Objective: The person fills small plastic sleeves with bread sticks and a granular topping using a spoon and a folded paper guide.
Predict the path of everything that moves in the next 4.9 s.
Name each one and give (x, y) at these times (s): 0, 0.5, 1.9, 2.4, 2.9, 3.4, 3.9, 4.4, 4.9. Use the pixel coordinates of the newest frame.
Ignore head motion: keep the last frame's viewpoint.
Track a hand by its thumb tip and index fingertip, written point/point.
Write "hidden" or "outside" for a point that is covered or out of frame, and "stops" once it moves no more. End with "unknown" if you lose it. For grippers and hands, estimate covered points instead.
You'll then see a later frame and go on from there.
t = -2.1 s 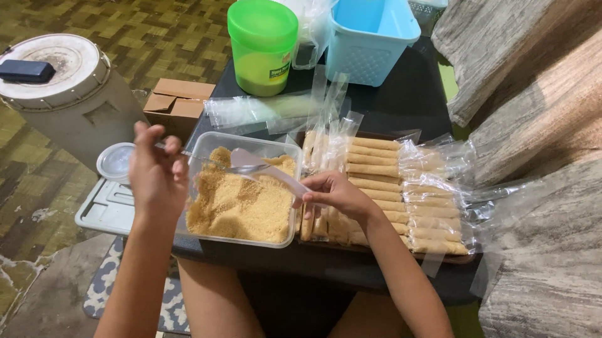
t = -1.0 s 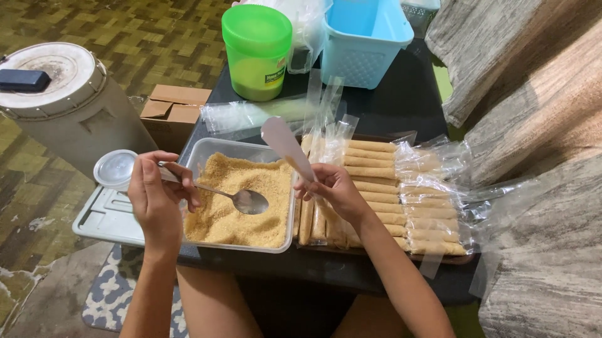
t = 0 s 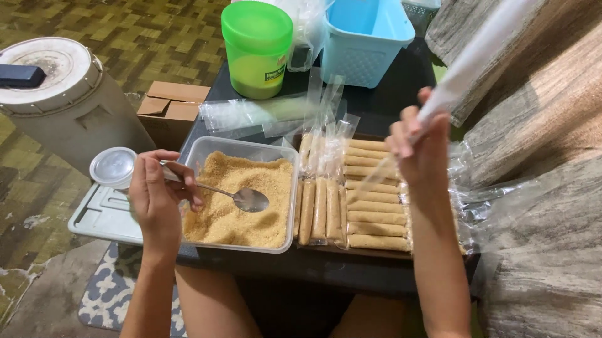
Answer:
folded white paper funnel: (470, 64) (454, 66) (257, 164) (260, 165) (256, 182) (258, 200) (258, 197) (257, 162) (268, 149)
narrow clear plastic sleeve: (374, 177) (392, 189) hidden hidden hidden hidden hidden hidden hidden
left hand: (145, 161)/(175, 155) (152, 158)/(181, 154) (143, 157)/(171, 158) (141, 158)/(168, 156) (130, 163)/(162, 158) (120, 165)/(150, 163) (120, 162)/(150, 165) (114, 164)/(149, 159) (118, 164)/(151, 158)
right hand: (447, 117)/(424, 93) (445, 114)/(415, 102) (295, 182)/(290, 184) (292, 183)/(288, 185) (290, 194)/(286, 193) (286, 210)/(280, 199) (286, 210)/(281, 200) (290, 186)/(285, 184) (295, 177)/(290, 173)

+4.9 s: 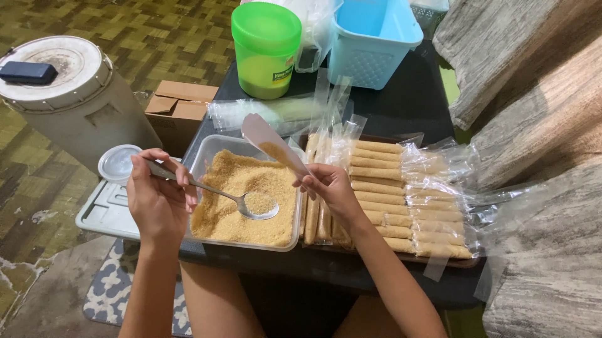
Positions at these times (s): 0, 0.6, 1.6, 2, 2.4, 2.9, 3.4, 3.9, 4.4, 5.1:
metal spoon: (214, 191) (211, 190) (200, 178) (204, 183) (216, 190) stops
folded white paper funnel: (276, 148) (263, 182) (263, 185) (272, 155) (277, 151) (278, 153) (277, 156) (279, 157) (286, 149) (529, 68)
narrow clear plastic sleeve: hidden hidden hidden hidden hidden hidden hidden (324, 212) (328, 209) (405, 188)
left hand: (130, 160)/(162, 155) (116, 166)/(150, 169) (125, 157)/(152, 161) (127, 159)/(154, 155) (141, 158)/(173, 155) (142, 158)/(175, 153) (144, 158)/(177, 153) (145, 159)/(177, 153) (151, 158)/(182, 153) (157, 155)/(186, 158)
right hand: (302, 177)/(296, 172) (299, 201)/(292, 193) (294, 204)/(291, 201) (301, 182)/(296, 180) (304, 181)/(297, 178) (303, 184)/(298, 180) (302, 189)/(296, 182) (298, 193)/(295, 182) (303, 183)/(300, 182) (473, 116)/(460, 103)

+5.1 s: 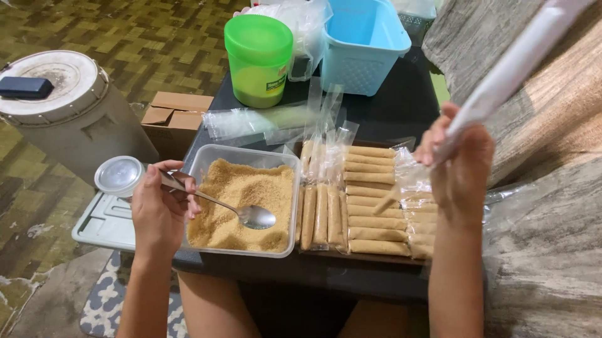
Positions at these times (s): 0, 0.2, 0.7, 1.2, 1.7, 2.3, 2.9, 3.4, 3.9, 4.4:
metal spoon: (215, 201) (215, 194) (217, 180) (218, 195) (211, 198) (212, 196) (214, 198) (209, 195) (211, 200) (211, 200)
folded white paper funnel: (505, 75) (483, 78) (279, 150) (270, 168) (263, 180) (262, 198) (259, 200) (260, 193) (278, 156) (279, 156)
narrow clear plastic sleeve: (395, 192) (409, 200) (333, 207) (324, 223) (317, 221) (314, 226) (314, 228) (315, 226) (323, 209) (323, 211)
left hand: (153, 166)/(182, 168) (152, 168)/(177, 166) (167, 169)/(196, 165) (158, 169)/(189, 168) (126, 176)/(160, 167) (129, 173)/(162, 169) (139, 167)/(167, 176) (135, 170)/(160, 170) (140, 174)/(164, 171) (140, 174)/(165, 171)
right hand: (456, 121)/(443, 109) (459, 122)/(431, 119) (311, 171)/(309, 189) (296, 182)/(290, 190) (294, 194)/(290, 196) (291, 209)/(291, 213) (294, 210)/(292, 216) (296, 205)/(294, 211) (301, 186)/(299, 186) (303, 188)/(298, 186)

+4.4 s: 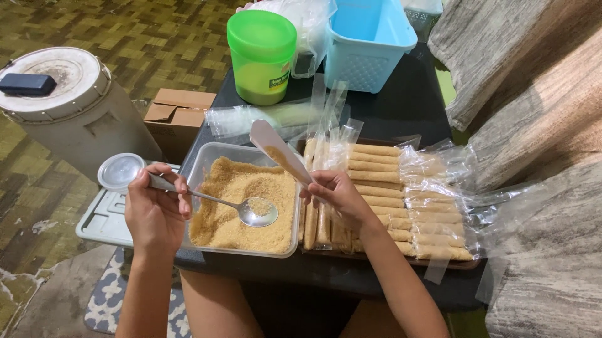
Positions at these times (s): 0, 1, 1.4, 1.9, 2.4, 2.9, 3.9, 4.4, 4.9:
metal spoon: (214, 198) (215, 198) (210, 200) (214, 199) (216, 194) (211, 190) (234, 207) (206, 197) (218, 199)
folded white paper funnel: (282, 154) (288, 158) (264, 186) (261, 205) (263, 203) (267, 197) (277, 165) (267, 187) (264, 207)
narrow clear plastic sleeve: (327, 209) (332, 212) (319, 224) (321, 231) (321, 229) (321, 229) (331, 216) (329, 223) (324, 230)
left hand: (142, 172)/(167, 168) (143, 172)/(167, 167) (132, 173)/(159, 168) (136, 165)/(167, 174) (142, 162)/(168, 171) (136, 162)/(158, 169) (186, 180)/(222, 179) (116, 177)/(151, 171) (141, 163)/(165, 175)
right hand: (306, 186)/(302, 184) (311, 191)/(305, 187) (296, 211)/(292, 203) (299, 223)/(292, 216) (299, 222)/(294, 215) (297, 218)/(292, 212) (304, 193)/(300, 187) (299, 211)/(293, 200) (300, 225)/(292, 213)

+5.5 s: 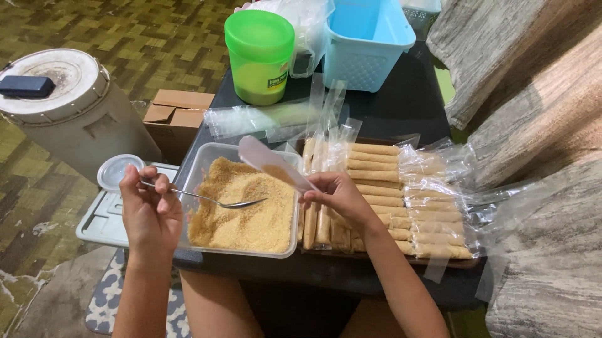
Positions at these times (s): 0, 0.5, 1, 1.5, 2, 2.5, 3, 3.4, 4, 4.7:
metal spoon: (205, 198) (223, 203) (222, 202) (221, 203) (219, 202) (220, 197) (223, 208) (215, 198) (215, 205) (215, 195)
folded white paper funnel: (277, 166) (284, 156) (336, 109) (466, 72) (429, 72) (486, 64) (282, 123) (268, 158) (260, 205) (261, 205)
narrow clear plastic sleeve: (331, 213) (332, 212) (348, 197) (383, 185) (372, 193) (386, 190) (334, 196) (324, 214) (322, 227) (324, 226)
left hand: (127, 168)/(150, 171) (153, 170)/(183, 167) (152, 170)/(181, 163) (152, 171)/(183, 164) (153, 170)/(183, 157) (163, 170)/(196, 161) (171, 171)/(204, 165) (137, 171)/(170, 162) (128, 173)/(164, 174) (138, 164)/(162, 175)
right hand: (302, 197)/(298, 186) (302, 191)/(300, 180) (338, 164)/(337, 157) (434, 132)/(426, 111) (404, 130)/(402, 114) (452, 127)/(426, 110) (304, 152)/(300, 171) (292, 179)/(290, 196) (289, 218)/(287, 215) (291, 220)/(286, 215)

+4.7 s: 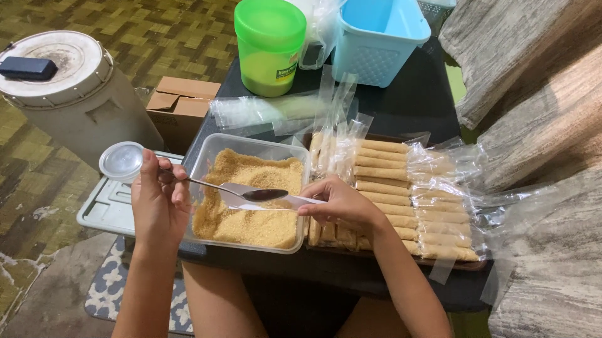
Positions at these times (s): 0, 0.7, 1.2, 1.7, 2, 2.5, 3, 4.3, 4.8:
metal spoon: (222, 188) (212, 200) (227, 203) (229, 204) (230, 204) (232, 204) (232, 203) (210, 184) (202, 171)
folded white paper funnel: (268, 199) (319, 126) (437, 82) (486, 60) (503, 99) (467, 126) (440, 143) (349, 148) (371, 143)
narrow clear plastic sleeve: (331, 223) (340, 207) (384, 201) (384, 159) (398, 179) (400, 186) (405, 187) stops
left hand: (144, 153)/(168, 165) (136, 157)/(161, 161) (179, 163)/(198, 174) (193, 164)/(212, 177) (193, 162)/(212, 176) (198, 162)/(215, 179) (198, 162)/(214, 179) (193, 179)/(210, 181) (171, 142)/(188, 135)
right hand: (298, 216)/(293, 210) (318, 168)/(316, 161) (401, 144)/(404, 123) (432, 99)/(444, 81) (448, 129)/(462, 118) (435, 147)/(436, 139) (434, 155)/(433, 155) (336, 165)/(351, 178) (349, 164)/(351, 175)

